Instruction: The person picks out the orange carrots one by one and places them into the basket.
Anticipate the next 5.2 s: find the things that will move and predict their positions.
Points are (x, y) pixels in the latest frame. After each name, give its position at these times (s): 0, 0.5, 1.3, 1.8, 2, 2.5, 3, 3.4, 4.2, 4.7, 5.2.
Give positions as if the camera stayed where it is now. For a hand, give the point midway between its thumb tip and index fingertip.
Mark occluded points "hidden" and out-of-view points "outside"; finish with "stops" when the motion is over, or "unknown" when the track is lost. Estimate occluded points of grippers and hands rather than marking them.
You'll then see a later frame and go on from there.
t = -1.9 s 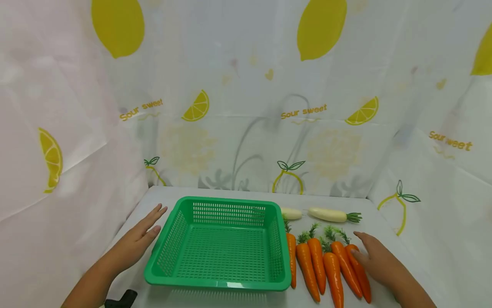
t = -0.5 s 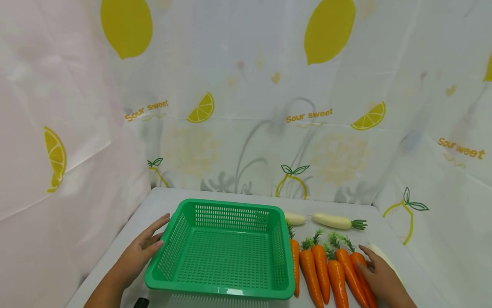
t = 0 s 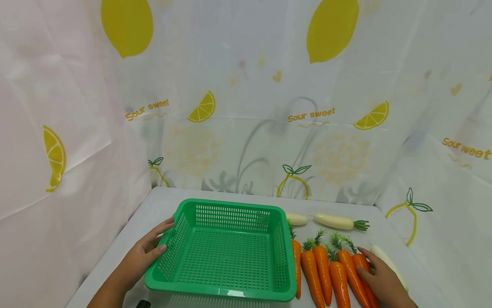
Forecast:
orange carrot with green top: (367, 281) (367, 281) (367, 281) (365, 276) (363, 275) (352, 266) (339, 259) (326, 255) (307, 247) (291, 240) (278, 235)
right hand: (351, 259) (351, 260) (356, 258) (359, 254) (361, 251) (350, 244) (336, 238) (324, 234) (302, 225) (285, 218) (272, 213)

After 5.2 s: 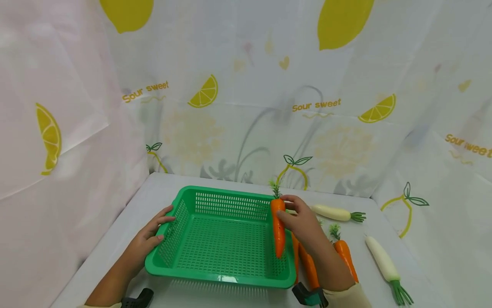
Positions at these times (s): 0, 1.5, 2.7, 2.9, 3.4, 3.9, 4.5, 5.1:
orange carrot with green top: (279, 226) (244, 218) (226, 220) (223, 221) (216, 222) (209, 226) (201, 229) (194, 231)
right hand: (274, 204) (236, 199) (218, 202) (215, 203) (208, 205) (201, 208) (194, 211) (191, 213)

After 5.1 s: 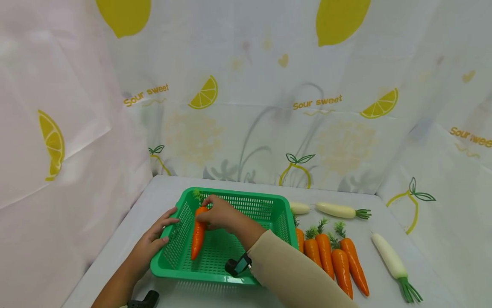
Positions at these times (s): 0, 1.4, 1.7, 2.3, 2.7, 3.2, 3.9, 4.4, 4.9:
orange carrot with green top: (198, 232) (193, 240) stops
right hand: (194, 215) (190, 222) (190, 223) (188, 222) (191, 217) (196, 207) (216, 209) (228, 215) (245, 214)

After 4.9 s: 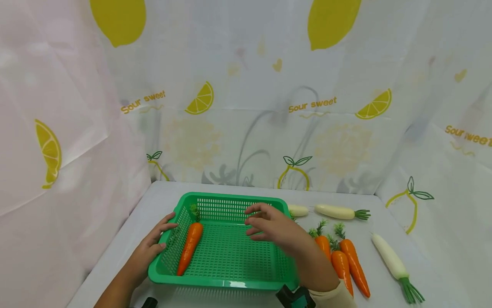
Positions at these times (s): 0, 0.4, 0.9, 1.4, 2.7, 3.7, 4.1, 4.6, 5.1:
right hand: (242, 217) (257, 213) (277, 210) (291, 214) (313, 229) (330, 234) (335, 238) (341, 239) (342, 242)

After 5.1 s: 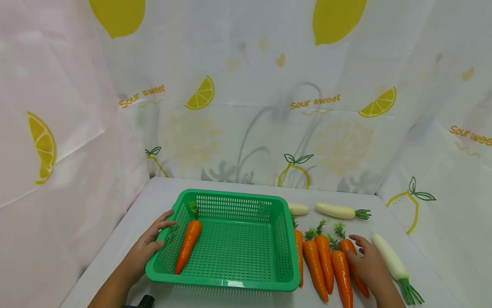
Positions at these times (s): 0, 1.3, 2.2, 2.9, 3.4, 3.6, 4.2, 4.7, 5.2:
orange carrot with green top: (354, 267) (356, 270) (359, 269) (359, 267) (357, 263) (357, 260) (352, 259) (346, 260) (338, 259)
right hand: (342, 242) (343, 249) (348, 247) (349, 242) (350, 238) (350, 236) (348, 234) (343, 234) (336, 234)

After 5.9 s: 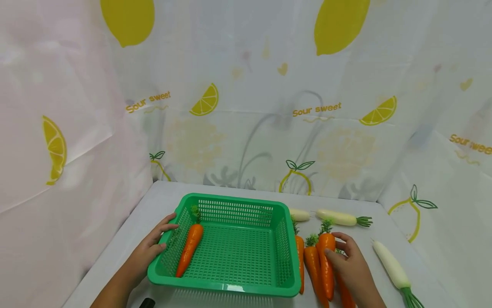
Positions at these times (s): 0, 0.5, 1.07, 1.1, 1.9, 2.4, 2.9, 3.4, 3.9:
orange carrot with green top: (327, 264) (323, 261) (314, 259) (313, 259) (297, 253) (292, 240) (281, 230) (270, 228) (260, 230)
right hand: (324, 240) (318, 237) (307, 234) (307, 234) (288, 229) (285, 217) (275, 208) (262, 207) (252, 210)

